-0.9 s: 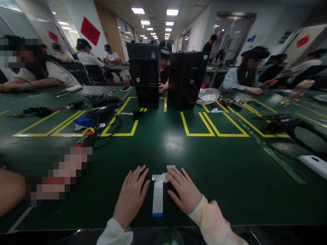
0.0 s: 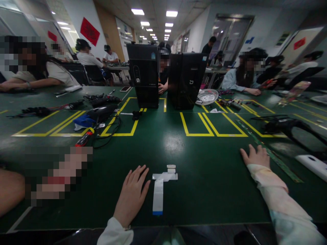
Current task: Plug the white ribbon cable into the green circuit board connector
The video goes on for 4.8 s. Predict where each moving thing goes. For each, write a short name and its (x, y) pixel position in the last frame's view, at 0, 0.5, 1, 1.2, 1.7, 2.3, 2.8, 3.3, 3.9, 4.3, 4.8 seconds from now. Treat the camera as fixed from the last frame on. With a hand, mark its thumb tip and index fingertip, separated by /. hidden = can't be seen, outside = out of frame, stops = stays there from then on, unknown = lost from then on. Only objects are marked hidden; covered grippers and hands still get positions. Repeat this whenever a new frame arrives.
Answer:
long green circuit board: (266, 148) (266, 148) (260, 144) (262, 145) (260, 145) (253, 154) (250, 159) (249, 162) (199, 158) (170, 157) (157, 157)
right hand: (242, 149)/(250, 145) (250, 149)/(260, 147) (256, 150)/(263, 152) (254, 150)/(262, 152) (252, 152)/(260, 153) (264, 189)/(277, 180) unknown

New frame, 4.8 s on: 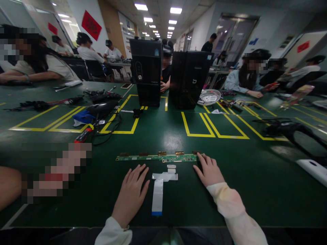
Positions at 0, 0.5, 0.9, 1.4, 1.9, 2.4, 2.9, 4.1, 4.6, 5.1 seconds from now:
white ribbon cable: (159, 185) (159, 185) (159, 185) (159, 185) (173, 173) (173, 169) (173, 167) stops
right hand: (195, 164)/(198, 153) (198, 173)/(198, 161) (199, 173)/(195, 162) (199, 169)/(197, 158) (197, 170)/(194, 159) (191, 174)/(187, 161) (191, 175)/(187, 162) (191, 176)/(186, 162) (188, 172)/(185, 159) (183, 174)/(178, 161)

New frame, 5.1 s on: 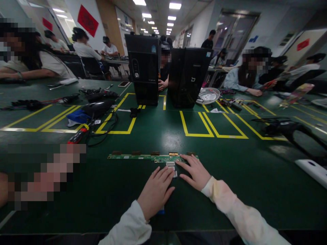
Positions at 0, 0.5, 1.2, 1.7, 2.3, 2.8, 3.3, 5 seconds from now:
white ribbon cable: (171, 167) (160, 206) (159, 204) (162, 182) (160, 183) (171, 181) (223, 167) (244, 146)
long green circuit board: (152, 158) (153, 157) (155, 157) (156, 158) (154, 158) (171, 160) (243, 163) (268, 148)
left hand: (175, 187)/(177, 172) (173, 188)/(177, 172) (173, 186)/(177, 172) (160, 185)/(167, 171) (135, 184)/(138, 170) (136, 184)/(139, 170) stops
right hand: (180, 175)/(176, 162) (181, 177)/(176, 162) (181, 177)/(176, 163) (181, 174)/(177, 162) (176, 182)/(169, 169) (190, 190)/(184, 170) (239, 185)/(240, 172) (257, 156)/(257, 152)

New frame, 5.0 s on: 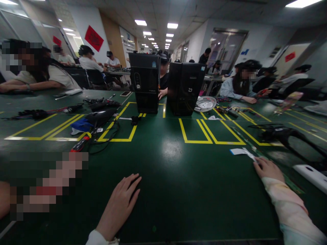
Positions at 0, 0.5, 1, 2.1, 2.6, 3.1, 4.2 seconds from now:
white ribbon cable: (242, 152) (242, 151) hidden (195, 181) (155, 198) stops
long green circuit board: (257, 152) (257, 152) (257, 152) (257, 152) (257, 152) (257, 152) (264, 155)

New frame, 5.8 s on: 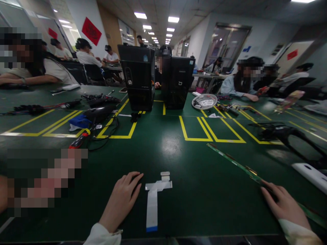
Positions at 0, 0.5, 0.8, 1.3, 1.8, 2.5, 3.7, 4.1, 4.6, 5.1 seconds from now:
white ribbon cable: (154, 196) (154, 196) (154, 196) (154, 196) (154, 196) (154, 196) (165, 183) (170, 181) (172, 179) (172, 178)
long green circuit board: (253, 176) (228, 169) (215, 165) (197, 160) (153, 164) (148, 165) (152, 163) stops
left hand: (139, 185)/(143, 174) (139, 185)/(143, 174) (139, 185)/(143, 174) (140, 185)/(143, 173) (139, 185)/(143, 174) (140, 185)/(143, 174) (163, 194)/(168, 182) (169, 194)/(172, 180) (174, 192)/(175, 177) (174, 191)/(174, 176)

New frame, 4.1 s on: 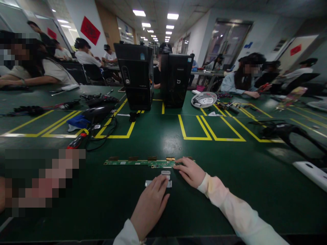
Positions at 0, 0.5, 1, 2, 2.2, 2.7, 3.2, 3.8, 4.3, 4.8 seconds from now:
white ribbon cable: (168, 180) (170, 179) (170, 178) (153, 181) (153, 182) (152, 180) (152, 180) (154, 187) (155, 187) (162, 184)
long green circuit board: (148, 163) (148, 163) (148, 163) (148, 162) (148, 162) (149, 161) (149, 161) (150, 162) (151, 161) (164, 160)
left hand: (166, 194)/(170, 180) (171, 191)/(173, 176) (171, 191)/(172, 176) (176, 189)/(171, 174) (177, 188)/(171, 173) (175, 187)/(170, 172) (175, 188)/(171, 173) (128, 190)/(126, 177) (127, 187)/(124, 174) (127, 186)/(125, 173)
right hand: (181, 171)/(174, 169) (180, 173)/(173, 168) (180, 174)/(174, 169) (181, 175)/(173, 169) (181, 175)/(173, 169) (182, 174)/(173, 168) (182, 174)/(173, 169) (182, 173)/(174, 169) (173, 185)/(166, 174) (181, 193)/(175, 173)

